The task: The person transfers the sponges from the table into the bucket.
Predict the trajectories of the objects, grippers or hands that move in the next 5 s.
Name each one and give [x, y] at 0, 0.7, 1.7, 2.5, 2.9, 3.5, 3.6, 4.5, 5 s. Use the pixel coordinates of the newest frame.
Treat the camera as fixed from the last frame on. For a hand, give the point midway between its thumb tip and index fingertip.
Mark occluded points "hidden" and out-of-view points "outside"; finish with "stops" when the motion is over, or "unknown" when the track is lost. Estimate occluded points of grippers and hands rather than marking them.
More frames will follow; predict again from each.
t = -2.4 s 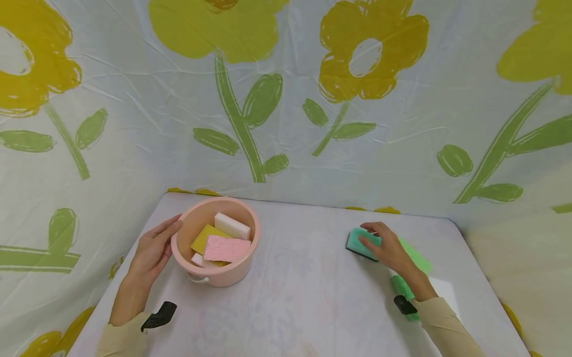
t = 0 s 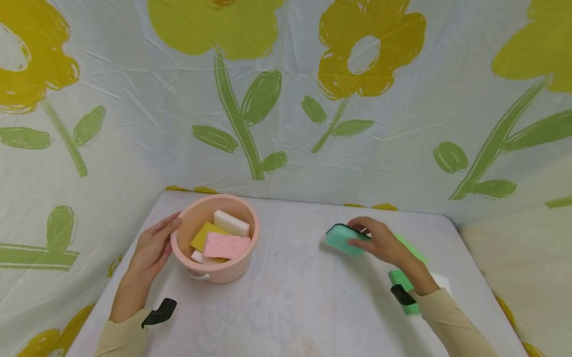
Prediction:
teal sponge with dark scouring pad: [347, 239] [332, 233] [288, 209] [249, 199] [233, 202] [207, 222] [205, 225] [200, 236] [201, 229]
right hand: [358, 236] [345, 231] [302, 209] [263, 198] [245, 200] [218, 218] [216, 221] [208, 236] [219, 234]

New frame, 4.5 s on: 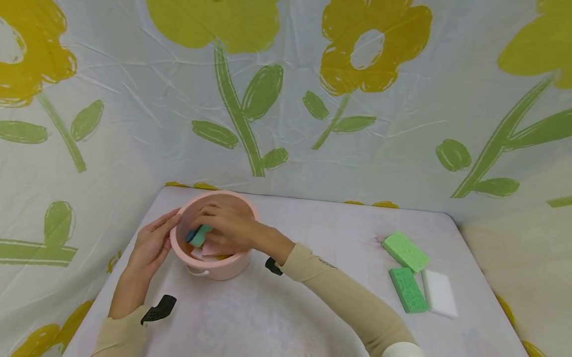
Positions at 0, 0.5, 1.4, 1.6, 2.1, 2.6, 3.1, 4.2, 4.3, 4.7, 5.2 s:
right hand: [208, 233] [219, 231] [252, 227] [259, 227] [278, 227] [302, 237] [322, 246] [375, 264] [380, 265] [402, 274] [422, 288]

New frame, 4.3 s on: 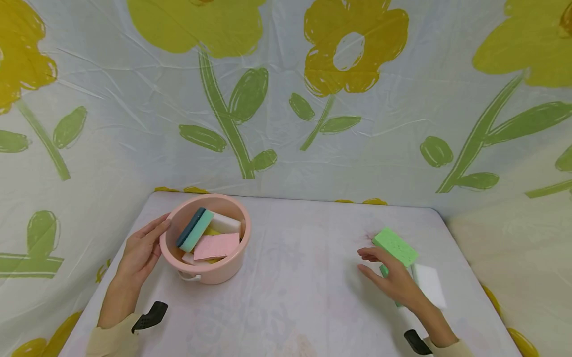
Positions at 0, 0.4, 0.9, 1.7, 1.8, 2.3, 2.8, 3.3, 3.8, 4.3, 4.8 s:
dark green textured sponge: [397, 284] [397, 284] [398, 284] [393, 283] [393, 283] [387, 281] [377, 269] [366, 255] [349, 244] [324, 231] [293, 226]
right hand: [370, 262] [391, 270] [411, 283] [407, 278] [406, 277] [401, 274] [394, 265] [384, 252] [367, 242] [342, 229] [310, 222]

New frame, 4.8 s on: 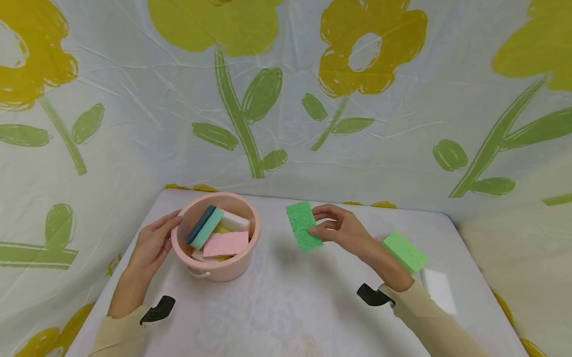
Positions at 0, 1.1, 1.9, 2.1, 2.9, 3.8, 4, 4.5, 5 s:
dark green textured sponge: [304, 226] [232, 213] [210, 247] [211, 250] stops
right hand: [321, 223] [249, 209] [223, 245] [223, 248] [237, 239] [278, 225] [290, 226] [319, 230] [339, 237]

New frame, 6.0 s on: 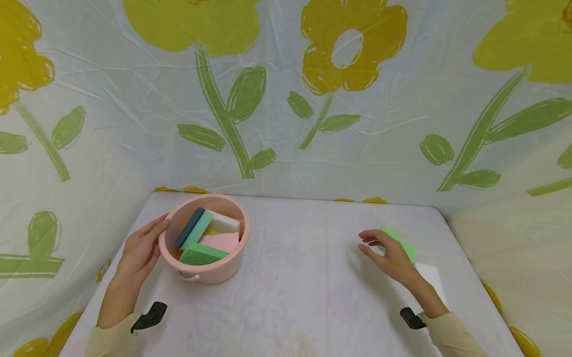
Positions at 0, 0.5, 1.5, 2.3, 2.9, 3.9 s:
light green sponge: [399, 245] [399, 245] [394, 247] [393, 249] [387, 248] [364, 235]
right hand: [370, 243] [387, 241] [404, 240] [406, 239] [399, 239] [377, 228]

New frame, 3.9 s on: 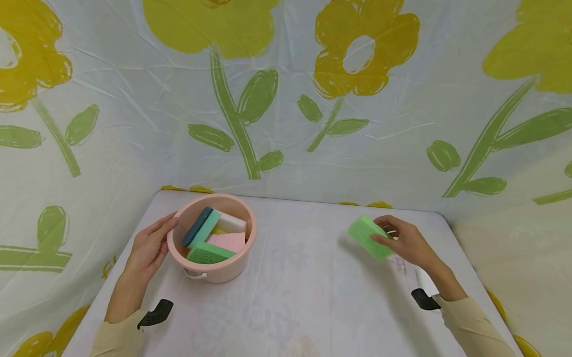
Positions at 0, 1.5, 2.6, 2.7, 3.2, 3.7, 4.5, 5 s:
light green sponge: [372, 238] [324, 216] [266, 198] [259, 199] [236, 210] [224, 223] stops
right hand: [383, 232] [336, 212] [280, 197] [273, 198] [247, 208] [232, 223] [229, 220] [232, 216]

